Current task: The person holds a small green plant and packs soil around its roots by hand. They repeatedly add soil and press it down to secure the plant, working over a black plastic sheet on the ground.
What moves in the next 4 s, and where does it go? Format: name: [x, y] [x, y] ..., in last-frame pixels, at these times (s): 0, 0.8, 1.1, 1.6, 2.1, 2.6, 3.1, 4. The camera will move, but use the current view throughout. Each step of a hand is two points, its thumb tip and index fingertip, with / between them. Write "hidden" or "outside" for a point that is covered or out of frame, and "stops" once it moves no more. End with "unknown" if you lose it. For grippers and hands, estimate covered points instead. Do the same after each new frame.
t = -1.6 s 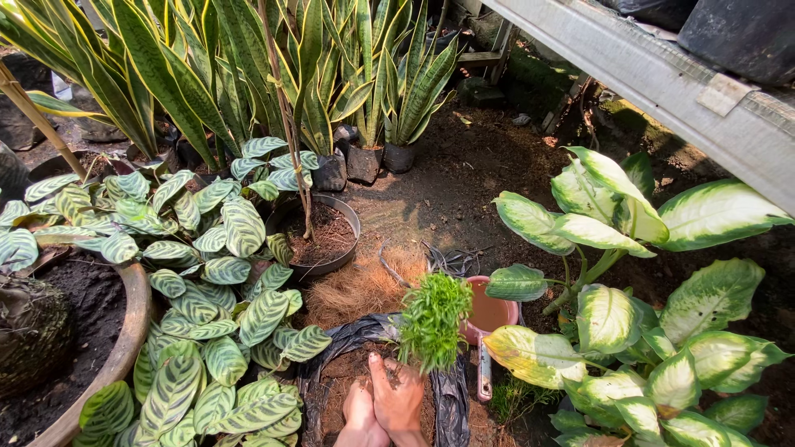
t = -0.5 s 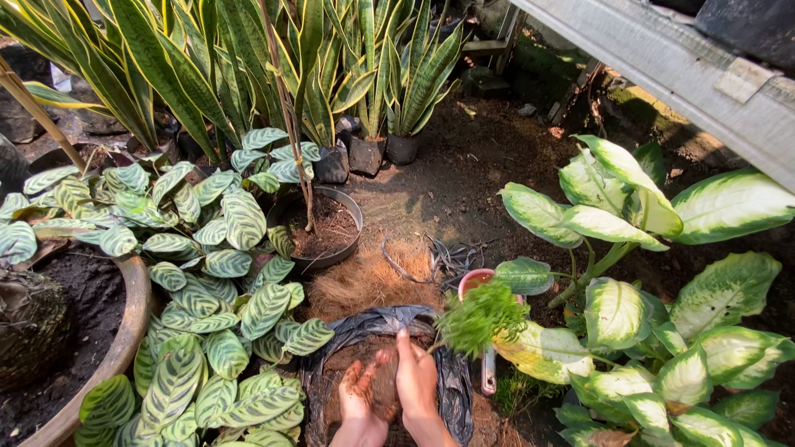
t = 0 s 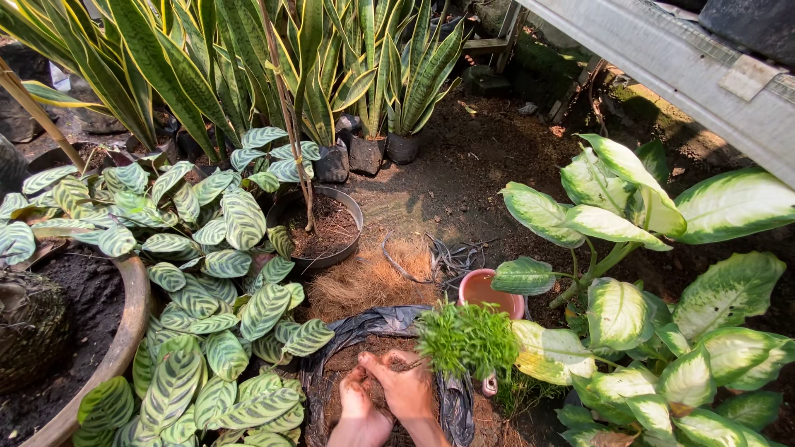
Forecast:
small green plant with soil root ball: [455, 344] [430, 337] [406, 337] [390, 339] [429, 301] [404, 314] [417, 302] [414, 305]
left hand: [355, 366]/[371, 360] [359, 375]/[374, 365] [367, 363]/[384, 360] [375, 362]/[392, 353] [353, 359]/[374, 354] [377, 368]/[390, 364] [355, 366]/[374, 365] [375, 371]/[390, 367]
right hand: [366, 358]/[378, 374] [370, 356]/[382, 364] [362, 362]/[379, 343] [373, 364]/[375, 354] [382, 351]/[375, 350] [378, 355]/[377, 370] [385, 344]/[382, 366] [375, 359]/[375, 375]

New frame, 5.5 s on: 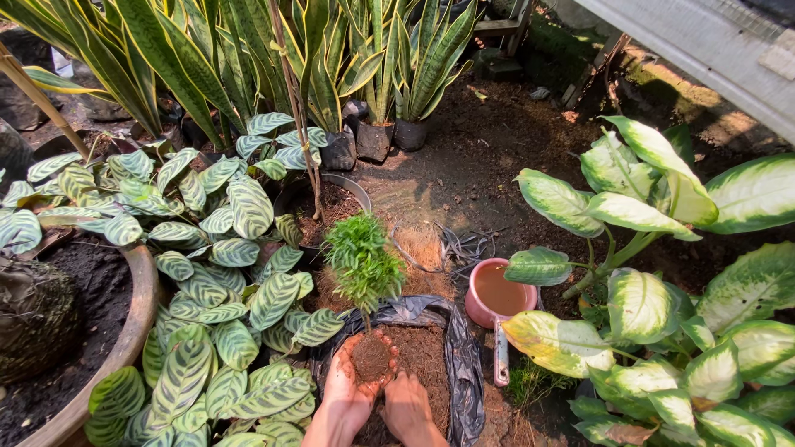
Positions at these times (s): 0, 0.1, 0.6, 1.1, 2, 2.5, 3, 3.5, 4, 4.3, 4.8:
small green plant with soil root ball: [364, 281] [371, 283] [363, 283] [361, 287] [433, 322] [412, 327] [398, 319] [408, 327] [399, 315] [406, 317] [418, 332]
left hand: [359, 341]/[376, 336] [358, 344]/[375, 338] [358, 343]/[379, 340] [365, 349]/[385, 344] [385, 359]/[396, 353] [373, 356]/[383, 348] [375, 357]/[395, 348] [377, 359]/[390, 349] [377, 361]/[390, 360] stops
right hand: [387, 403]/[394, 388] [393, 395]/[395, 382] [414, 349]/[406, 355] [447, 331]/[427, 332] [417, 356]/[413, 368] [411, 363]/[401, 354] [383, 374]/[392, 350] [378, 377]/[383, 352] [379, 366]/[380, 354] [385, 359]/[380, 363] [383, 360]/[386, 357]

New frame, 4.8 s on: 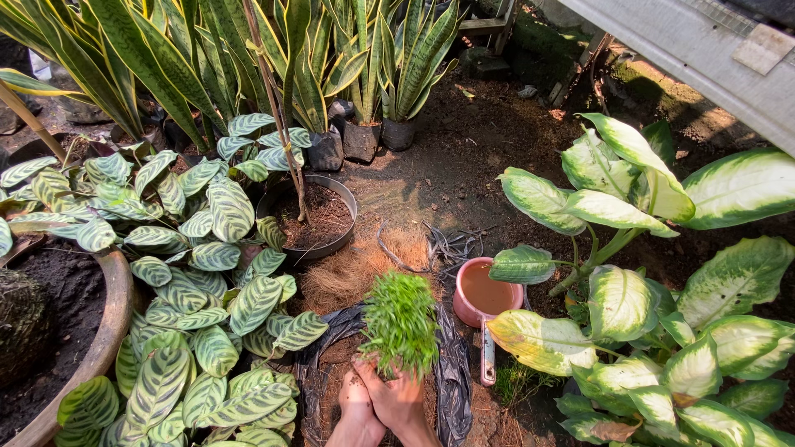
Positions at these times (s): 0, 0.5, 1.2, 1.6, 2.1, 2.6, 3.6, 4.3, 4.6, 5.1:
small green plant with soil root ball: [399, 333] [382, 329] [392, 333] [413, 346] [396, 359] [417, 332] [419, 346] [383, 369] [412, 361] [442, 328]
left hand: [359, 365]/[376, 361] [356, 364]/[375, 358] [359, 361]/[373, 353] [363, 362]/[379, 359] [353, 363]/[373, 361] [358, 361]/[371, 360] [367, 361]/[381, 357] [364, 360]/[378, 355] [379, 360]/[391, 356] [362, 361]/[380, 358]
right hand: [361, 362]/[364, 358] [364, 358]/[365, 359] [359, 363]/[361, 361] [370, 354]/[373, 366] [365, 377]/[355, 358] [357, 370]/[377, 350] [373, 360]/[377, 350] [366, 365]/[368, 359] [372, 365]/[380, 357] [380, 350]/[388, 347]

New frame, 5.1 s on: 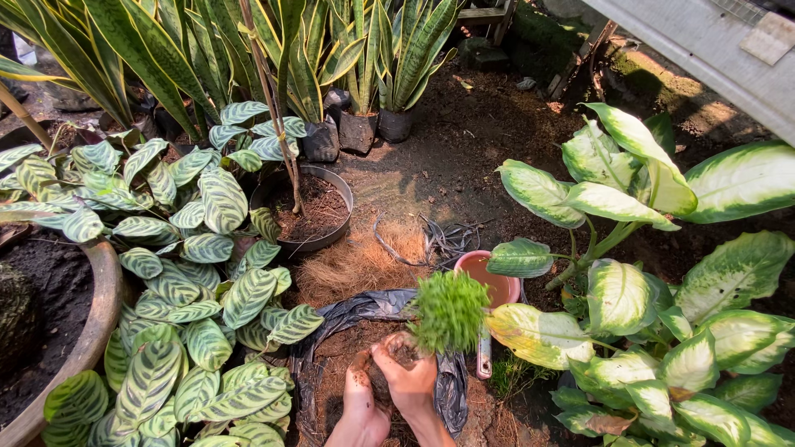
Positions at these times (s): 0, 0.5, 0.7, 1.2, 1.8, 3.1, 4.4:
small green plant with soil root ball: [440, 323] [380, 362] [368, 367] [373, 334] [391, 314] [418, 327] [461, 322]
right hand: [377, 345]/[385, 342] [366, 362]/[368, 350] [366, 364]/[371, 354] [358, 364]/[366, 346] [367, 361]/[369, 364] [381, 351]/[380, 359] [390, 335]/[376, 349]

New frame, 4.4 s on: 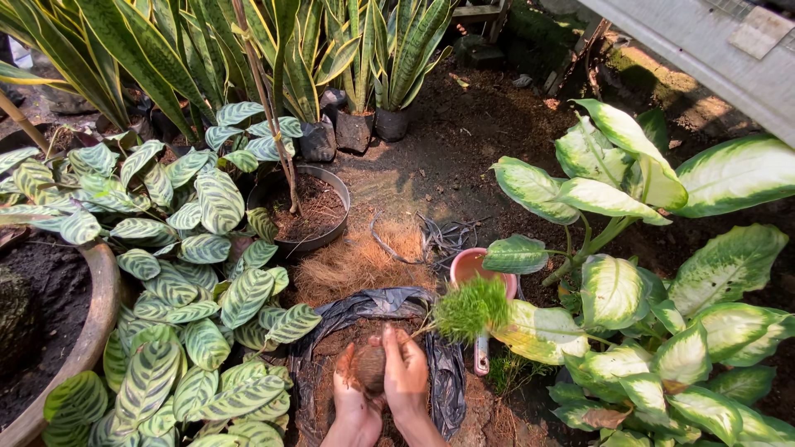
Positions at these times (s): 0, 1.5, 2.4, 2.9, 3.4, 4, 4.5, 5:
small green plant with soil root ball: [457, 319] [403, 356] [386, 331] [401, 296] [394, 316] [411, 305] [400, 326] [422, 324]
left hand: [346, 352]/[364, 348] [366, 365]/[376, 359] [363, 371]/[376, 364] [353, 358]/[380, 347] [365, 361]/[379, 357] [350, 356]/[363, 349] [356, 367]/[374, 361] [347, 357]/[363, 351]
right hand: [387, 333]/[373, 346] [376, 358]/[374, 364] [373, 360]/[381, 355] [385, 331]/[375, 348] [372, 350]/[374, 353] [364, 351]/[358, 347] [361, 363]/[369, 356] [358, 362]/[359, 354]

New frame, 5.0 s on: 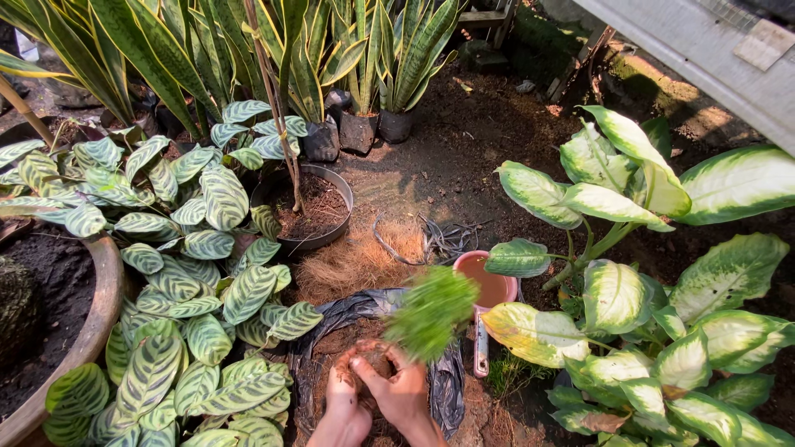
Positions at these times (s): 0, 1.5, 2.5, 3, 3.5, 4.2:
small green plant with soil root ball: [425, 323] [363, 307] [360, 303] [360, 307] [381, 335] [392, 315]
left hand: [349, 356]/[365, 349] [336, 336]/[353, 332] [330, 343]/[353, 339] [331, 347]/[356, 345] [345, 362]/[365, 352] [350, 356]/[357, 348]
right hand: [361, 360]/[361, 352] [380, 387]/[385, 376] [372, 398]/[373, 375] [376, 389]/[374, 372] [404, 350]/[402, 327] [348, 388]/[358, 351]

